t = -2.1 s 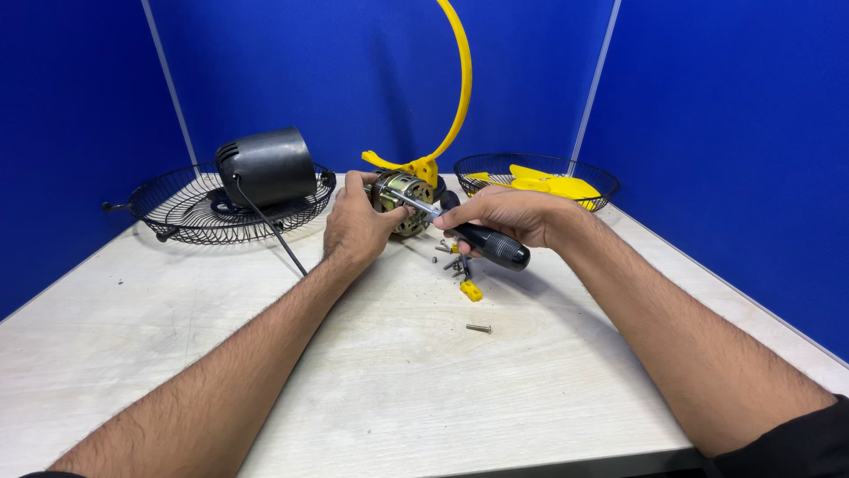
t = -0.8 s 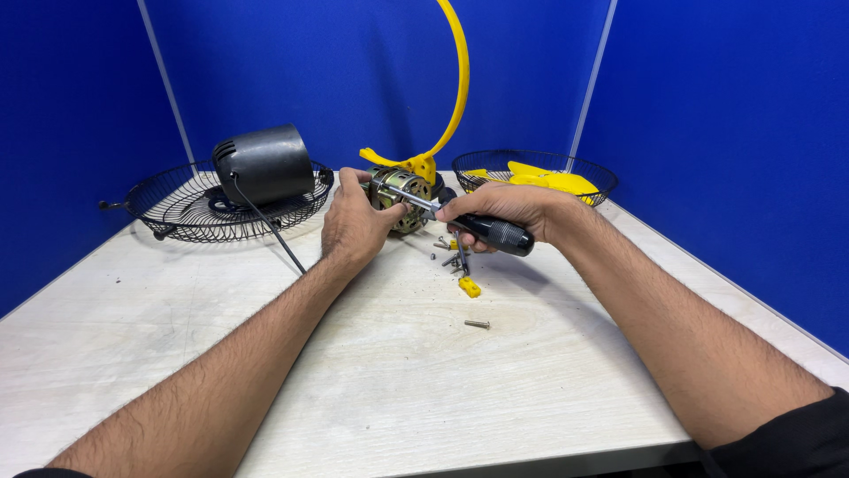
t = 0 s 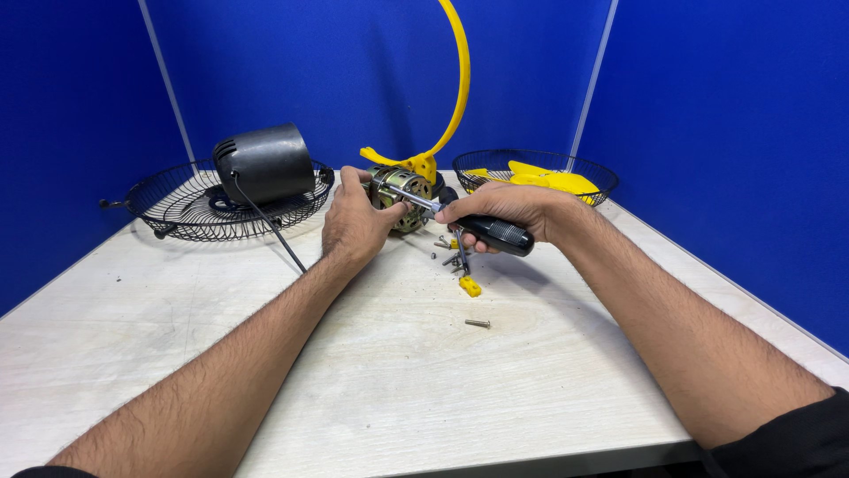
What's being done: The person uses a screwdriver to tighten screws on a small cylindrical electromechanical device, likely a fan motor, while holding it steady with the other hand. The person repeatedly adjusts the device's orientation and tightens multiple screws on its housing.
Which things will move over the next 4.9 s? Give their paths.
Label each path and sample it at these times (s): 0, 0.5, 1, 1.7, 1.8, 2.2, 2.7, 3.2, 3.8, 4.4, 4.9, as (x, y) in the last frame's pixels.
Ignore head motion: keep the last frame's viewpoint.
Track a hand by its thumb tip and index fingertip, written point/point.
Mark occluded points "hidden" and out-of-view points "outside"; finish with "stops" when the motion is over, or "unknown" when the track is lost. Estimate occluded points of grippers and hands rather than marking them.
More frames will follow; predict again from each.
right hand: (442, 215)/(454, 227) (440, 215)/(455, 228) (446, 210)/(454, 225) (451, 207)/(458, 221) (449, 210)/(458, 222) (455, 203)/(455, 229) (445, 213)/(458, 230) stops

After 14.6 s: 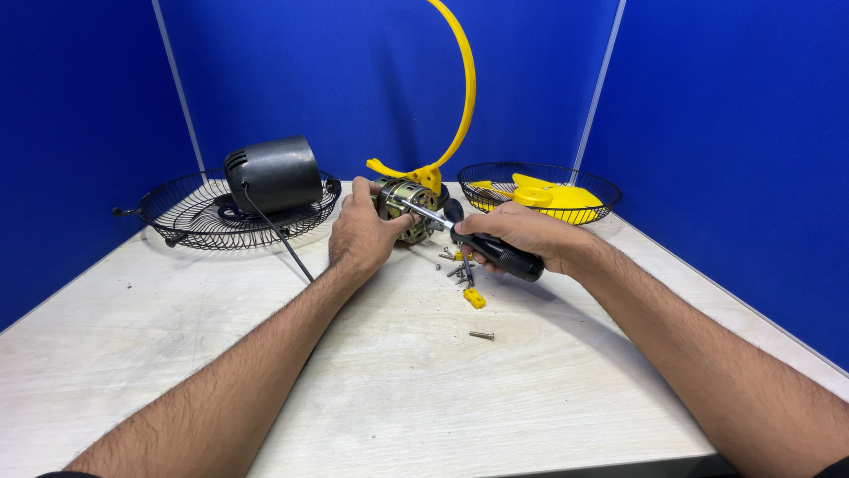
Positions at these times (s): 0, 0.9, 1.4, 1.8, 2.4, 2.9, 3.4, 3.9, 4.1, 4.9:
large black-handled screwdriver: (476, 240) (475, 241) (474, 243) (476, 240) (488, 228) (489, 223) (489, 223) (498, 220) (497, 217) (513, 248)
left hand: (412, 216)/(375, 194) (411, 217)/(374, 194) (412, 216)/(373, 192) (377, 193)/(375, 198) (376, 193)/(383, 201) (376, 192)/(381, 201) (376, 193)/(377, 202) (374, 193)/(373, 201) (378, 191)/(376, 200) (385, 197)/(383, 201)
right hand: (461, 229)/(467, 252) (461, 230)/(467, 250) (450, 244)/(472, 257) (454, 238)/(470, 253) (472, 243)/(489, 242) (476, 237)/(488, 236) (481, 240)/(488, 224) (489, 239)/(498, 223) (489, 235)/(498, 225) (494, 252)/(520, 251)

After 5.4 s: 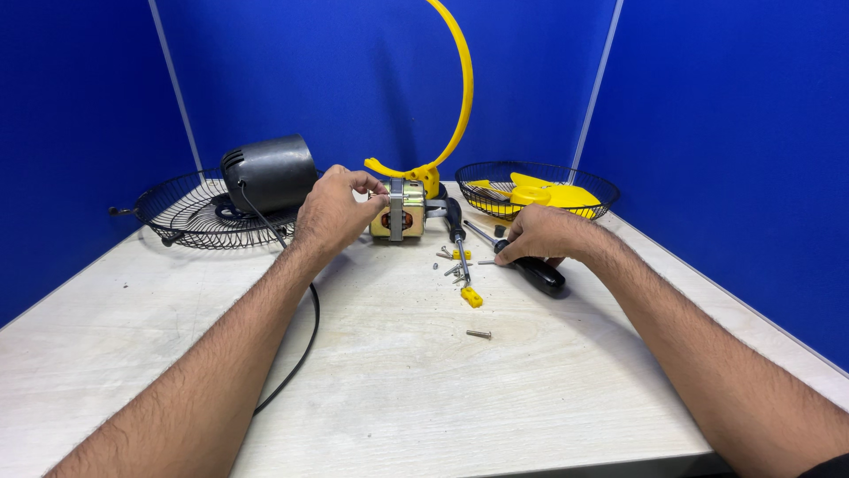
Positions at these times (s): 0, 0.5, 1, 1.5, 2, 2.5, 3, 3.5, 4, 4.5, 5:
left hand: (385, 200)/(378, 203) (385, 199)/(379, 201) (388, 197)/(379, 199) (386, 193)/(379, 185) (381, 188)/(380, 188) (385, 186)/(381, 184) (389, 198)/(384, 189) (383, 186)/(381, 187) (389, 195)/(386, 188) (382, 195)/(374, 199) (386, 198)/(377, 201)
right hand: (497, 261)/(517, 253) (413, 198)/(417, 193) stops

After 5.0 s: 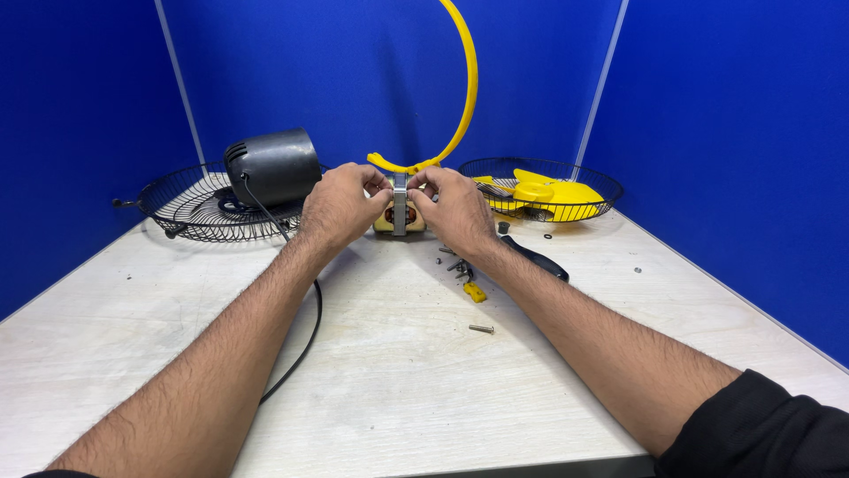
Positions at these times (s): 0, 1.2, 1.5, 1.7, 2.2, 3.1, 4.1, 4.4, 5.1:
long metal bolt: hidden hidden hidden (400, 192) (414, 191) (440, 253) (440, 261) stops
left hand: (389, 194)/(379, 197) (392, 192)/(379, 193) (384, 191)/(376, 197) (385, 198)/(377, 196) (389, 193)/(380, 199) (427, 255)/(418, 254) (395, 208)/(369, 215) (387, 193)/(368, 229) (401, 208)/(373, 201)
right hand: (415, 195)/(417, 193) (418, 192)/(423, 192) (415, 193)/(420, 192) (412, 197)/(419, 194) (423, 191)/(426, 194) (448, 247)/(456, 247) (433, 235)/(437, 192) (430, 236)/(437, 191) (432, 223)/(436, 194)

